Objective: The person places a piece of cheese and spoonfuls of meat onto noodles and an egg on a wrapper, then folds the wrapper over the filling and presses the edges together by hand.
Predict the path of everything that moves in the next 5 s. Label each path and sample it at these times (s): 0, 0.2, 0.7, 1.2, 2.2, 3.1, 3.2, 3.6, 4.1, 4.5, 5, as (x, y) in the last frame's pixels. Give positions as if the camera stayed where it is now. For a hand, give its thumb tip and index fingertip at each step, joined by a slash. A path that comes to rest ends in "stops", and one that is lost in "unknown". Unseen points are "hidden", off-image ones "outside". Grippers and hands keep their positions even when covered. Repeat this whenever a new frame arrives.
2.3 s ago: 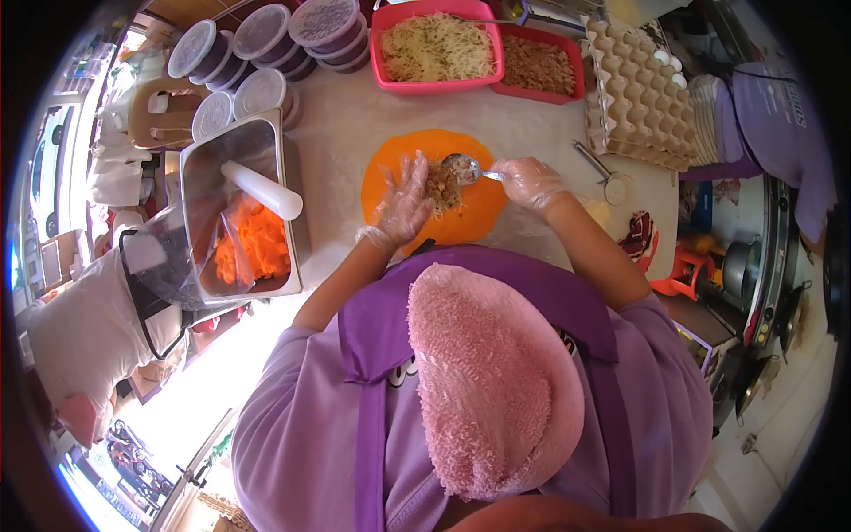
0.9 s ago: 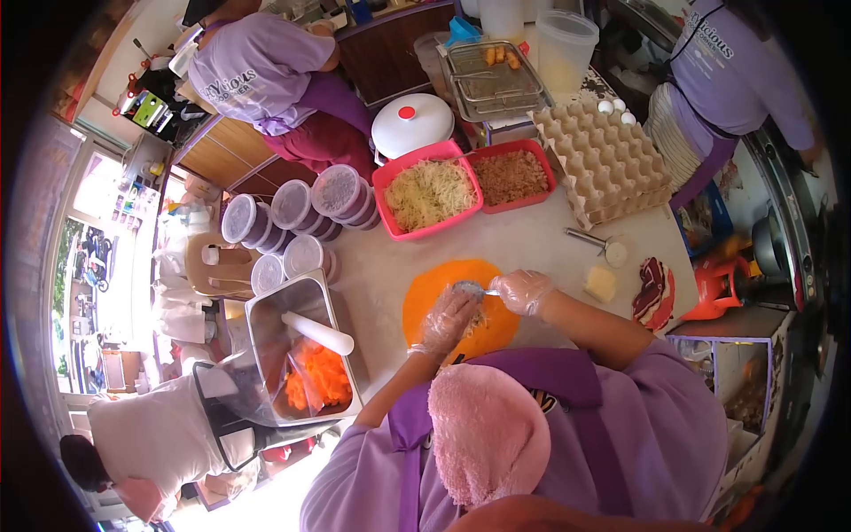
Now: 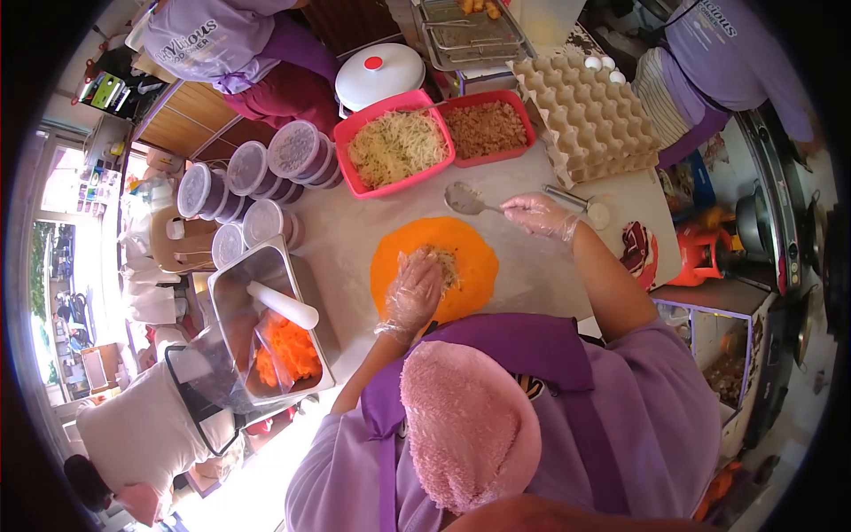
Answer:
metal spoon: (483, 205) (516, 149) (481, 138) (478, 134) (477, 152) (476, 151) (480, 150) (500, 142) (459, 244) (456, 247) (506, 154)
left hand: (437, 279)/(438, 270) (429, 278)/(432, 269) (419, 279)/(432, 265) (428, 279)/(436, 269) (424, 281)/(434, 268) (425, 283)/(433, 272) (424, 282)/(433, 271) (415, 282)/(421, 269) (415, 276)/(413, 256) (429, 277)/(430, 263) (394, 275)/(387, 257)
right hand: (505, 216)/(501, 213) (526, 174)/(520, 166) (496, 148)/(488, 143) (497, 146)/(493, 143) (493, 153)/(490, 154) (493, 154)/(489, 154) (495, 153)/(489, 152) (515, 149)/(509, 146) (483, 237)/(472, 235) (474, 244)/(469, 244) (525, 166)/(516, 163)

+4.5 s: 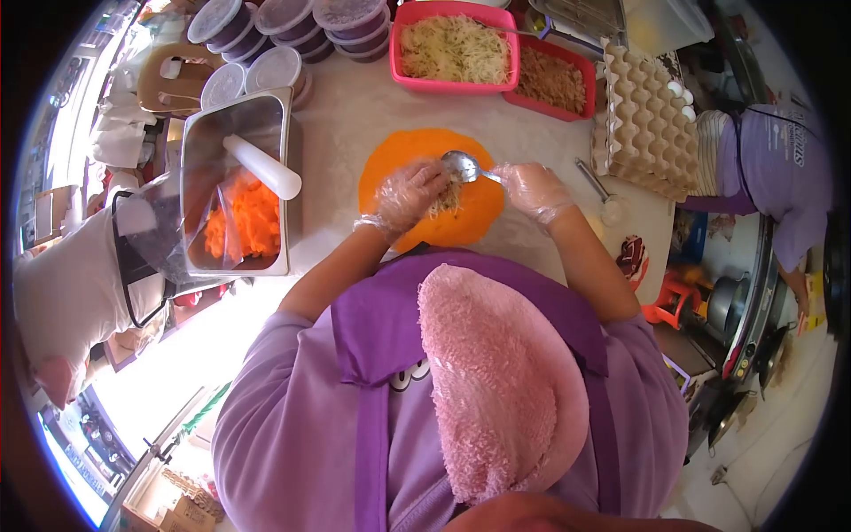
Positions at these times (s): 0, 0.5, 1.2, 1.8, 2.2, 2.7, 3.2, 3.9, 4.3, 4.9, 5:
metal spoon: (479, 173) (566, 113) (566, 104) stops
mound of noodle and meat filling: (445, 194) (445, 194) (445, 194) (432, 176) (428, 181) (432, 189) (423, 188) (424, 188) (429, 188) stops
left hand: (437, 191)/(444, 178) (398, 174)/(398, 153) (396, 159)/(400, 149) (425, 202)/(423, 153) (424, 207)/(426, 149) (440, 209)/(428, 165) (426, 207)/(428, 165) (395, 180)/(384, 150) (407, 191)/(402, 158) (425, 220)/(435, 158) (423, 223)/(437, 159)
right hand: (503, 178)/(494, 176) (580, 133)/(571, 126) (555, 132)/(550, 122) (433, 197)/(439, 139) (429, 211)/(425, 144) (433, 212)/(423, 163) (422, 193)/(425, 167) (421, 181)/(425, 150) (437, 184)/(443, 151) (430, 231)/(428, 155) (436, 233)/(436, 157)

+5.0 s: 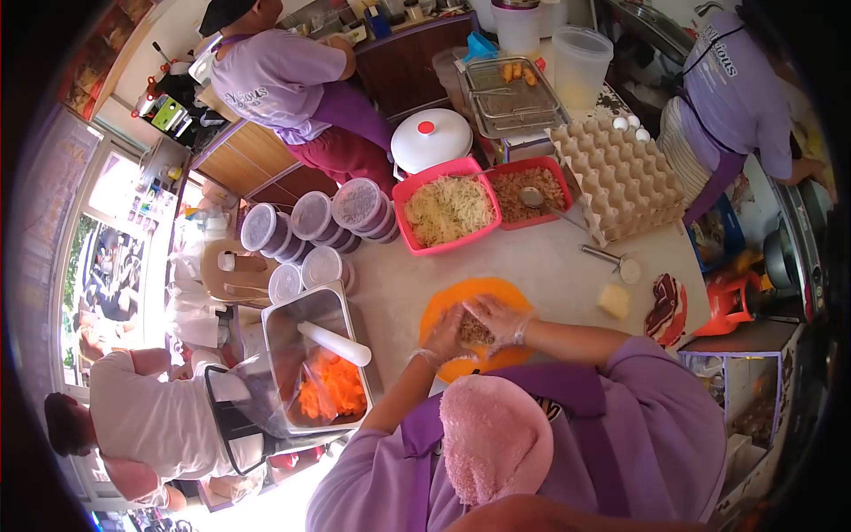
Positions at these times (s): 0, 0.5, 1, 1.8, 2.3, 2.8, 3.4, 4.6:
left hand: (476, 356)/(469, 303) (477, 352)/(473, 304) (483, 340)/(472, 301) (466, 337)/(454, 310) (463, 328)/(464, 307) (458, 325)/(462, 305) (461, 321)/(460, 299) (447, 340)/(442, 320)
right hand: (488, 360)/(467, 302) (486, 351)/(469, 302) (489, 343)/(464, 298) (494, 308)/(490, 303) (490, 306)/(483, 302) (474, 307)/(469, 303) (481, 313)/(476, 310) (504, 321)/(499, 313)

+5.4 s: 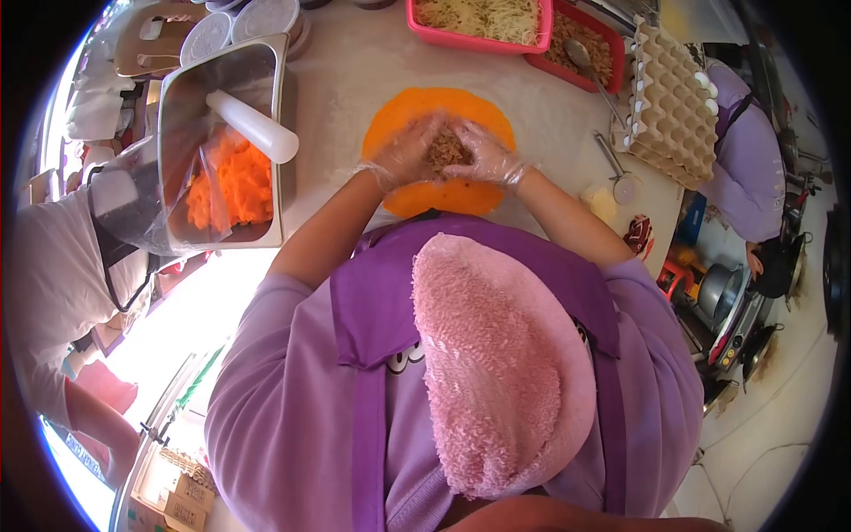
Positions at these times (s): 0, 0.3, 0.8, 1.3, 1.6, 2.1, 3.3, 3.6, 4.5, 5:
metal spoon: (592, 73) (592, 73) (592, 73) (592, 73) (592, 73) (592, 73) (579, 60) (582, 61) (489, 148) (496, 149)
left hand: (440, 177)/(450, 115) (442, 170)/(445, 109) (427, 172)/(426, 105) (434, 173)/(438, 110) (432, 171)/(437, 133) (444, 155)/(445, 138) (419, 145)/(424, 132) (418, 144)/(421, 132) (398, 147)/(403, 131) (395, 149)/(400, 135)
right hand: (447, 170)/(451, 125) (437, 177)/(451, 126) (431, 150)/(440, 109) (450, 150)/(444, 124) (465, 159)/(461, 137) (478, 154)/(468, 147) (588, 72)/(584, 69) (590, 75)/(591, 71) (519, 166)/(507, 154) (525, 173)/(517, 158)

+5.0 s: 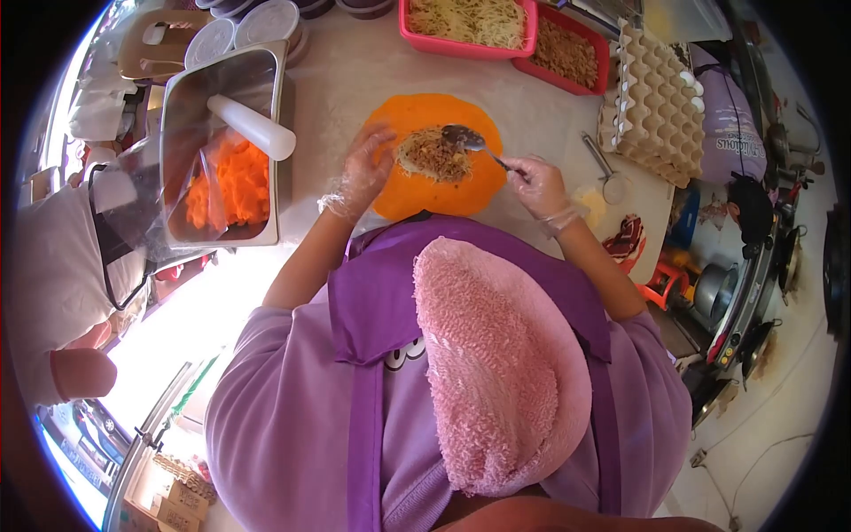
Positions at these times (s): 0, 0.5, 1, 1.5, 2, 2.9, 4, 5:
metal spoon: (485, 150) (583, 75) stops
left hand: (388, 152)/(393, 138) (362, 118)/(394, 119) (389, 171)/(387, 136) (437, 182)/(419, 122) (406, 193)/(385, 147) (362, 247)/(376, 222) (373, 220)/(386, 210) (388, 221)/(399, 211)
right hand: (513, 173)/(505, 158) (596, 93)/(594, 79) (463, 140)/(444, 121) (457, 176)/(453, 120) (465, 165)/(469, 121) (450, 173)/(450, 155) (445, 199)/(436, 161) (454, 204)/(456, 199)

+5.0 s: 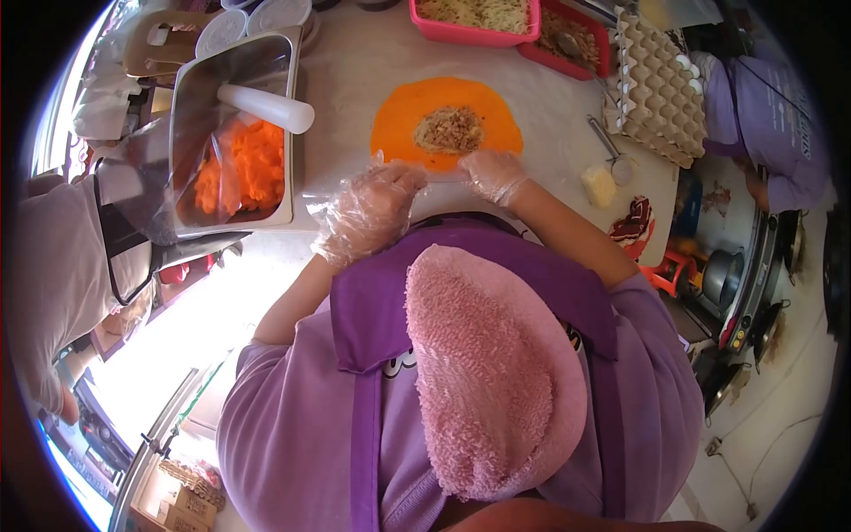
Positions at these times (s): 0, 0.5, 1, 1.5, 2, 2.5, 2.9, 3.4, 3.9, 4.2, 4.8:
round orange dough wrapper: (445, 126) (445, 121) (445, 114) (445, 114) (446, 105) (446, 101) (439, 95) (436, 88) (447, 110) (451, 126) (451, 126)
mound of noodle and meat filling: (449, 130) (442, 111) hidden hidden hidden hidden hidden (435, 78) (449, 115) (449, 115) (449, 123)
clear plastic sheet: (440, 140) (434, 122) (439, 109) (437, 103) (438, 92) (438, 89) (433, 82) (438, 90) (442, 129) (444, 140) (445, 139)
left hand: (408, 192)/(419, 182) (439, 190)/(459, 176) (449, 168)/(472, 150) (452, 156)/(477, 131) (461, 147)/(479, 109) (459, 140)/(478, 102) (461, 133)/(473, 90) (451, 157)/(462, 128) (378, 225)/(389, 206) (407, 182)/(419, 141) (425, 155)/(430, 81)
right hand: (470, 182)/(471, 178) (465, 133)/(464, 121) (460, 117)/(457, 104) (453, 105)/(450, 93) (450, 87)/(446, 76) (449, 77)/(445, 70) (442, 64)/(441, 67) (452, 96)/(454, 99) (455, 176)/(455, 178) (461, 194)/(456, 190) (449, 100)/(451, 72)

